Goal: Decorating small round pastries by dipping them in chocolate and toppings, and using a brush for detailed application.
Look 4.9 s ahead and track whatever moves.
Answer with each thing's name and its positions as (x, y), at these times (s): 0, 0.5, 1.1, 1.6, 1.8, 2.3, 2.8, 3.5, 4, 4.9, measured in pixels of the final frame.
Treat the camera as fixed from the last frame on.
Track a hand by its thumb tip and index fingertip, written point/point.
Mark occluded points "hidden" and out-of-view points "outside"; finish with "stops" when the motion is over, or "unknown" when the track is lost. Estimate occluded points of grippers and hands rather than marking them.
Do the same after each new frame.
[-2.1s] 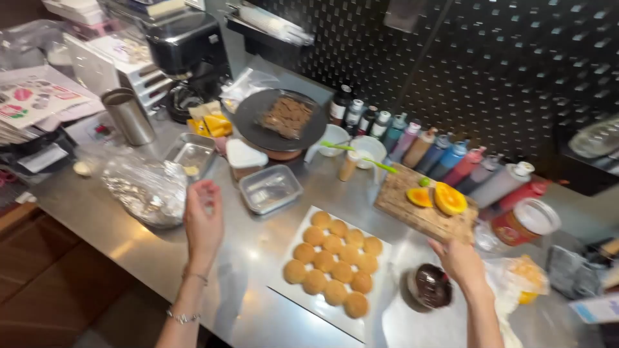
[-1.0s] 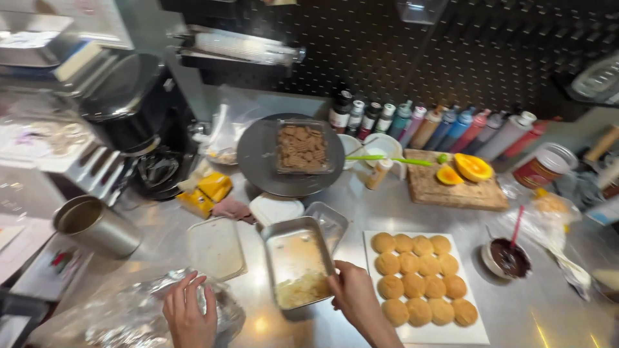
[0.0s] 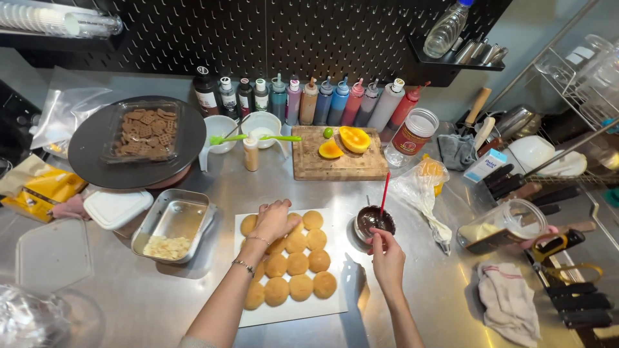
small round pastry: (294, 222) hidden hidden (295, 219) (295, 221) (306, 202) (412, 209) (378, 217) (371, 222) (375, 221)
red-handled brush: (384, 196) (384, 196) (384, 196) (384, 196) (384, 196) (384, 196) (385, 188) (369, 193) (368, 191) (361, 189)
left hand: (298, 218)/(289, 207) (303, 234)/(294, 211) (328, 221)/(311, 209) (301, 229)/(294, 210) (304, 231)/(294, 210) (313, 208)/(303, 195) (402, 184)/(387, 189) (381, 185)/(385, 178) (376, 184)/(383, 175) (368, 178)/(370, 171)
right hand: (378, 236)/(369, 232) (384, 232)/(374, 228) (387, 238)/(378, 231) (382, 234)/(373, 227) (374, 227)/(365, 221) (366, 225)/(361, 216) (411, 218)/(416, 197) (376, 231)/(377, 208) (374, 234)/(373, 220) (375, 232)/(376, 215)

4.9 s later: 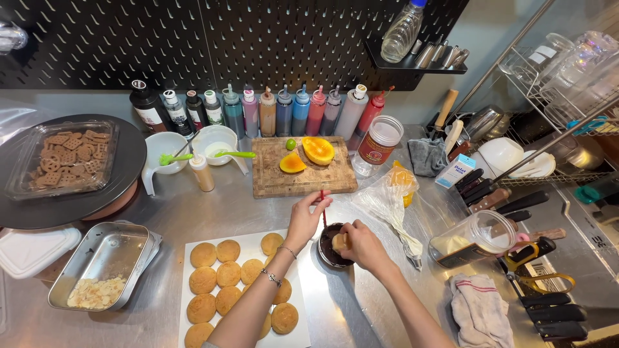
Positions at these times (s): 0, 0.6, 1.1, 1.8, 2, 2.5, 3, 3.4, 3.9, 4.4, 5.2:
small round pastry: (340, 243) (361, 233) (329, 255) outside outside outside stops
left hand: (329, 199)/(331, 191) (341, 232)/(325, 226) (342, 272)/(307, 225) outside/(106, 335) outside/(91, 344) outside outside outside outside outside outside
right hand: (342, 255)/(343, 235) (364, 247)/(369, 230) (329, 274)/(346, 247) (123, 288)/(109, 279) (132, 277)/(129, 279) (79, 347)/(78, 347) outside (90, 315)/(92, 316) (96, 290)/(90, 281) (102, 342)/(94, 335) outside/(110, 347)

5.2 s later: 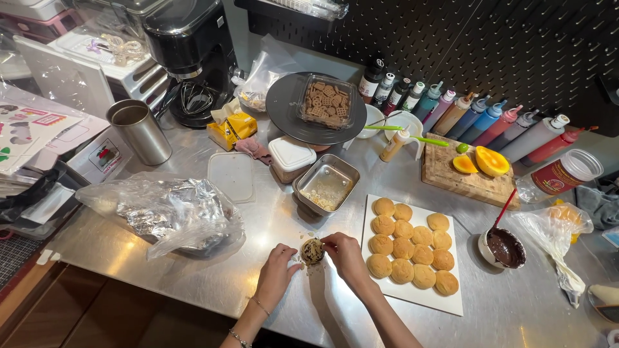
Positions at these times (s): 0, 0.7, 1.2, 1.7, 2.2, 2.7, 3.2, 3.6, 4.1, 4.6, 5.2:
left hand: (301, 265)/(297, 252) (290, 265)/(294, 259) (290, 259)/(291, 257) (310, 249)/(307, 246) (290, 246)/(292, 241) (282, 265)/(292, 260) (301, 245)/(304, 242) (303, 244)/(305, 246) (303, 243)/(305, 244) (303, 242)/(305, 242) (302, 234)/(311, 234)
right hand: (325, 246)/(321, 241) (318, 200)/(312, 193) (325, 224)/(325, 225) (323, 253)/(320, 249) (343, 246)/(343, 241) (331, 286)/(329, 285) (337, 240)/(335, 236) (358, 243)/(353, 240) (358, 243)/(352, 239) (360, 242)/(353, 238) (334, 256)/(334, 246)

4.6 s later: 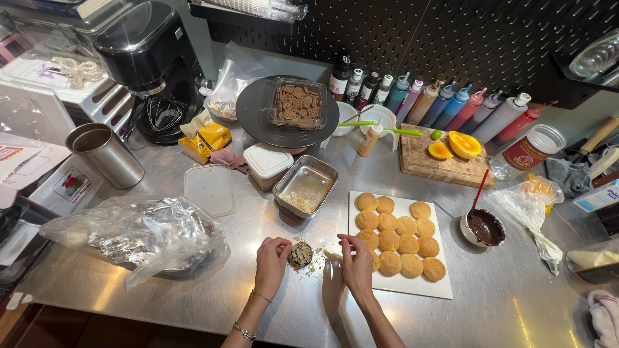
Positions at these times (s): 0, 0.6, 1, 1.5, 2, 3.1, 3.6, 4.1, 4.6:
left hand: (289, 247)/(292, 247) (287, 239)/(297, 238) (300, 238)/(299, 238) (291, 242)/(291, 239) (303, 245)/(303, 244) (366, 239)/(361, 227) (371, 234)/(358, 212) (370, 231)/(360, 210) (367, 232)/(357, 210)
right hand: (344, 240)/(337, 237) (322, 256)/(321, 247) (312, 266)/(312, 263) (308, 253)/(305, 250) (309, 240)/(307, 239) (457, 235)/(443, 232) (472, 236)/(463, 230) (460, 227)/(453, 218) (481, 236)/(473, 228)

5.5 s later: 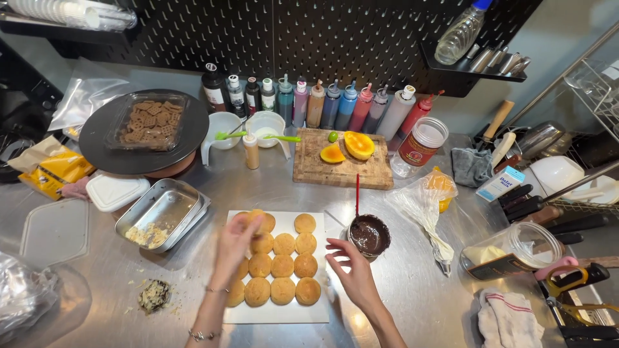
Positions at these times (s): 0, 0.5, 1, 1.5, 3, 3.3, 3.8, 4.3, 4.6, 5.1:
small round pastry: (253, 219) (376, 233) (370, 233) (369, 235) (280, 263) (180, 334) (157, 339) stops
foil pouch in clear plastic bag: (21, 298) (21, 298) (21, 298) (21, 298) (21, 298) (21, 298) (21, 298) (86, 254) (71, 245) (95, 270)
left hand: (261, 218)/(260, 221) (381, 219)/(374, 240) (309, 219)/(299, 208) (308, 228)/(303, 216) (300, 273)/(274, 246) (198, 341)/(168, 311) outside outside outside outside
right hand: (327, 256)/(326, 241) (374, 248)/(379, 224) (376, 244)/(371, 227) (375, 247)/(370, 233) (324, 264)/(341, 238) (221, 267)/(219, 258) (51, 288)/(48, 281) outside/(2, 312) (17, 277)/(32, 271) (41, 319)/(45, 274)

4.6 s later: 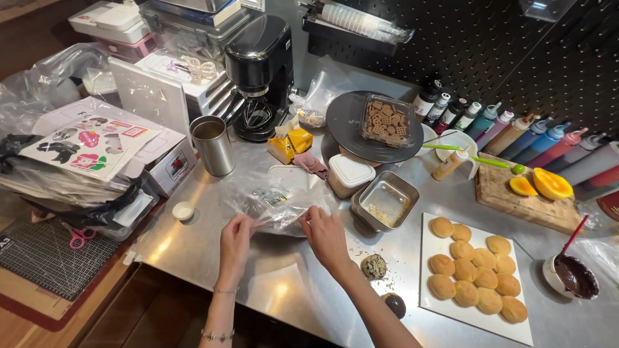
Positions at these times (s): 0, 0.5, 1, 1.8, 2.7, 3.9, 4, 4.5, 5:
foil pouch in clear plastic bag: (276, 203) (277, 230) (288, 230) (276, 230) (271, 228) (264, 214) (264, 211) (257, 211) (257, 211)
left hand: (250, 220)/(255, 227) (243, 270)/(249, 271) (318, 257)/(324, 254) (281, 241)/(276, 233) (275, 238)/(275, 228) (297, 239)/(297, 236) (297, 239)/(298, 234) (293, 220)/(293, 216) (355, 270)/(355, 265)
right hand: (299, 221)/(307, 219) (284, 257)/(292, 223) (321, 249)/(327, 224) (315, 251)/(322, 236) (290, 247)/(286, 242) (353, 246)/(349, 236) (345, 252)/(344, 245) (343, 255)/(344, 247) (409, 310)/(409, 304)

